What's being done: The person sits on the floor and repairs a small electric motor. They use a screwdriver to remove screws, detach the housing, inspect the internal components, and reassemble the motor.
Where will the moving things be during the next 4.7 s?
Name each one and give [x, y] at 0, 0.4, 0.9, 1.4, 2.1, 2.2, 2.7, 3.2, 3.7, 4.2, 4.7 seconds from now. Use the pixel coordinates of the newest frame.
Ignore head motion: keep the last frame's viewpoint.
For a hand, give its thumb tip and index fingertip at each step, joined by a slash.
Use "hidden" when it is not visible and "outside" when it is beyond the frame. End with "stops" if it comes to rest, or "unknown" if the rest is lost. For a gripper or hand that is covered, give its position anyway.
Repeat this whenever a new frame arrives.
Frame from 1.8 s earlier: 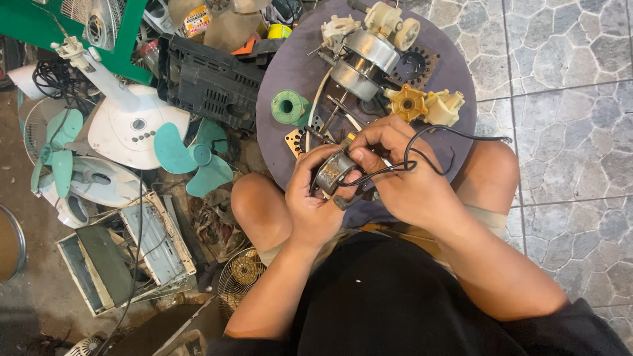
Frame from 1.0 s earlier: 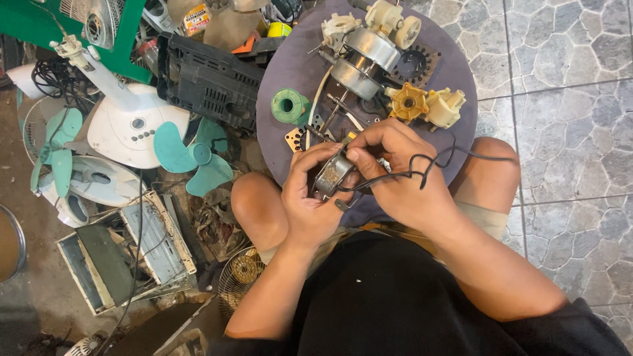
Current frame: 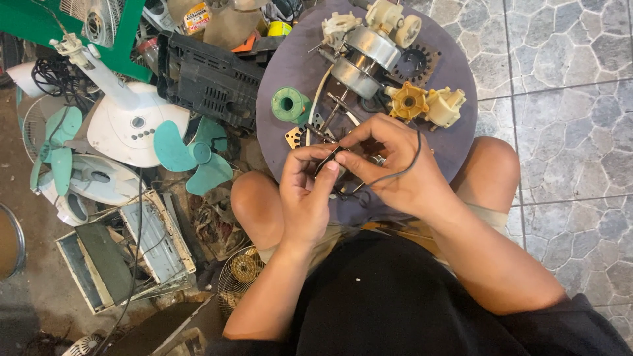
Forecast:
small grey motor with bracket and black wires: [334, 166] [330, 165] [330, 164] [330, 169] [306, 160] [305, 158] [299, 149] [297, 152] [295, 149] [299, 152] [299, 153]
screwdriver with red and white striped handle: hidden hidden hidden hidden [380, 131] [382, 129] [376, 153] [351, 166] [353, 165] [354, 167] [356, 169]
left hand: [334, 163]/[328, 157] [334, 166]/[328, 158] [330, 160]/[326, 153] [314, 151]/[312, 144] [283, 143]/[285, 137] [283, 143]/[284, 138] [278, 142]/[278, 134] [279, 142]/[280, 132] [276, 141]/[278, 135] [282, 143]/[280, 133] [282, 141]/[282, 133]
right hand: [339, 151]/[344, 139] [339, 156]/[344, 147] [336, 153]/[335, 147] [367, 133]/[364, 123] [398, 160]/[397, 128] [398, 156]/[399, 127] [398, 174]/[392, 151] [372, 183]/[370, 164] [374, 182]/[373, 161] [374, 181]/[371, 167] [375, 185]/[373, 167]

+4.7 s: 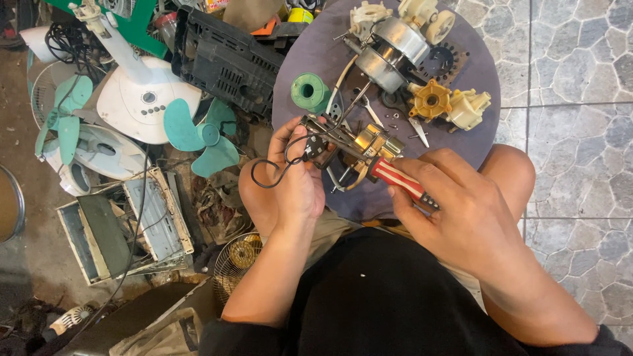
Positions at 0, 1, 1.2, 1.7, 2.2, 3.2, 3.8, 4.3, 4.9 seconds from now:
small grey motor with bracket and black wires: [316, 144] [316, 141] [311, 141] [306, 139] [304, 141] [298, 137] [297, 135] [303, 137] [302, 138]
screwdriver with red and white striped handle: [378, 166] [379, 169] [377, 173] [377, 177] [375, 177] [371, 184] [370, 182] [377, 180] [373, 186]
left hand: [300, 130]/[301, 122] [301, 133]/[300, 124] [300, 135]/[298, 126] [302, 137]/[301, 127] [301, 140]/[297, 128] [292, 137]/[290, 127] [289, 137]/[284, 130] [297, 140]/[293, 135] [293, 143]/[288, 135]
right hand: [396, 184]/[396, 165] [392, 192]/[395, 169] [383, 200]/[393, 170] [379, 203]/[393, 175] [383, 188]/[382, 177] [376, 195]/[374, 185] [368, 197]/[376, 176] [382, 194]/[394, 177] [372, 204]/[383, 182]

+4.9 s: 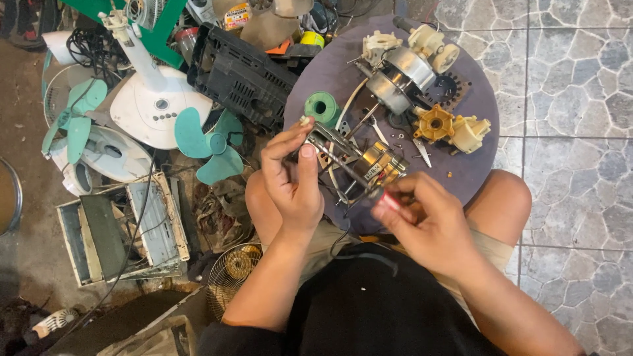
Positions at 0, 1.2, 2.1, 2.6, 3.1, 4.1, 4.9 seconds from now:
screwdriver with red and white striped handle: [378, 195] [379, 194] [376, 196] [374, 200] [375, 205] [379, 177] [387, 173]
left hand: [308, 147]/[303, 141] [310, 141]/[307, 134] [312, 143]/[308, 139] [311, 144]/[308, 138] [316, 144]/[309, 135] [300, 137]/[302, 110] [328, 149]/[314, 115]
right hand: [376, 211]/[388, 191] [380, 205]/[388, 194] [379, 210]/[384, 197] [377, 211]/[379, 206] [388, 208]/[377, 206] [379, 189]/[385, 171] [397, 193]/[399, 169]

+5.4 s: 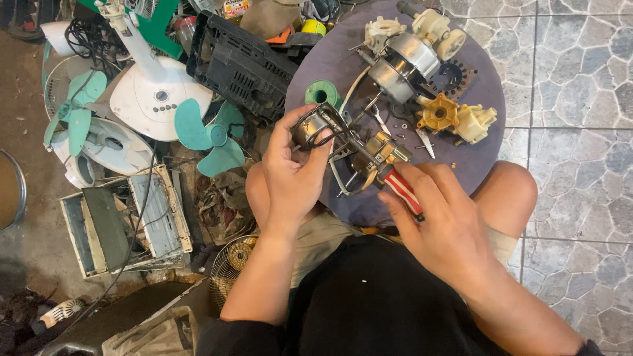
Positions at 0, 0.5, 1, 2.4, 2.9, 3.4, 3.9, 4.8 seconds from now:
small grey motor with bracket and black wires: [315, 128] [315, 127] [317, 128] [296, 162] [305, 174] [305, 180] [318, 184] [289, 148]
screwdriver with red and white striped handle: [385, 172] [386, 173] [385, 179] [359, 198] [364, 201] [353, 201] [353, 193] [413, 145]
left hand: [329, 134]/[313, 109] [327, 133]/[314, 108] [327, 136]/[314, 111] [309, 167]/[284, 148] [314, 176]/[295, 157] [318, 182]/[300, 164] [328, 189]/[312, 169] [292, 146]/[278, 127]
right hand: [387, 195]/[400, 165] [392, 191]/[400, 166] [395, 192]/[392, 175] [360, 208]/[371, 183] [363, 214]/[371, 193] [354, 216]/[358, 204] [361, 199]/[362, 201] [413, 149]/[415, 139]

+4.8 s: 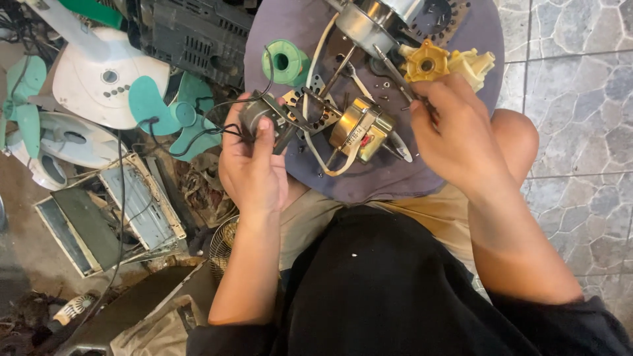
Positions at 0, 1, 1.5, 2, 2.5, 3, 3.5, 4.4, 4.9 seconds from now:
small grey motor with bracket and black wires: [265, 122] [288, 121] [299, 120] [291, 117] [274, 112] [259, 116] [261, 115] [284, 112] [323, 124]
screwdriver with red and white striped handle: [413, 99] [406, 104] [407, 105] [409, 105] [411, 122] [381, 152] [382, 143] [391, 95] hidden
left hand: [268, 119]/[247, 97] [272, 123]/[270, 101] [279, 121]/[285, 111] [289, 123]/[275, 111] [290, 123]/[256, 83] [274, 126]/[229, 86] [271, 124]/[238, 93] [304, 144]/[271, 101] [331, 162]/[297, 100]
right hand: [414, 104]/[415, 90] [422, 96]/[420, 80] [415, 114]/[421, 98] [420, 130]/[424, 102] [428, 154]/[423, 120] [404, 178]/[398, 149] [402, 170]/[398, 140] [408, 123]/[409, 97] [359, 160]/[369, 103]

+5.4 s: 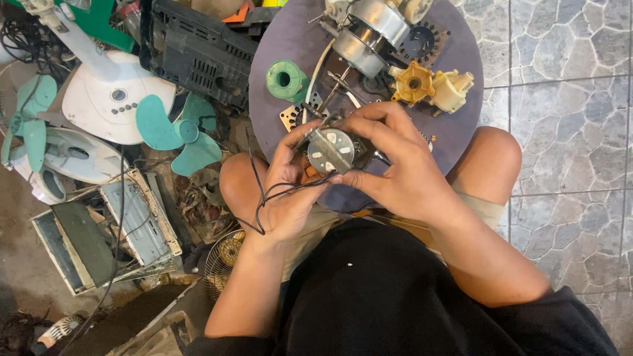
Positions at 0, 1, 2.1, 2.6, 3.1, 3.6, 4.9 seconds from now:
small grey motor with bracket and black wires: [331, 150] [299, 131] [266, 128] [259, 132] [259, 138] [259, 147] [259, 136]
screwdriver with red and white striped handle: hidden [380, 114] [388, 127] [358, 157] [356, 156] [350, 164] [357, 164]
left hand: [338, 175]/[320, 126] [294, 150]/[279, 117] [267, 142]/[243, 127] [272, 144]/[237, 133] [273, 142]/[239, 136] [272, 166]/[244, 138] [283, 139]/[244, 136]
right hand: [333, 179]/[340, 124] [411, 142]/[408, 125] [424, 158]/[420, 138] [389, 182]/[391, 160] [386, 180]/[387, 162] [385, 165]/[365, 187] [375, 184]/[386, 166]

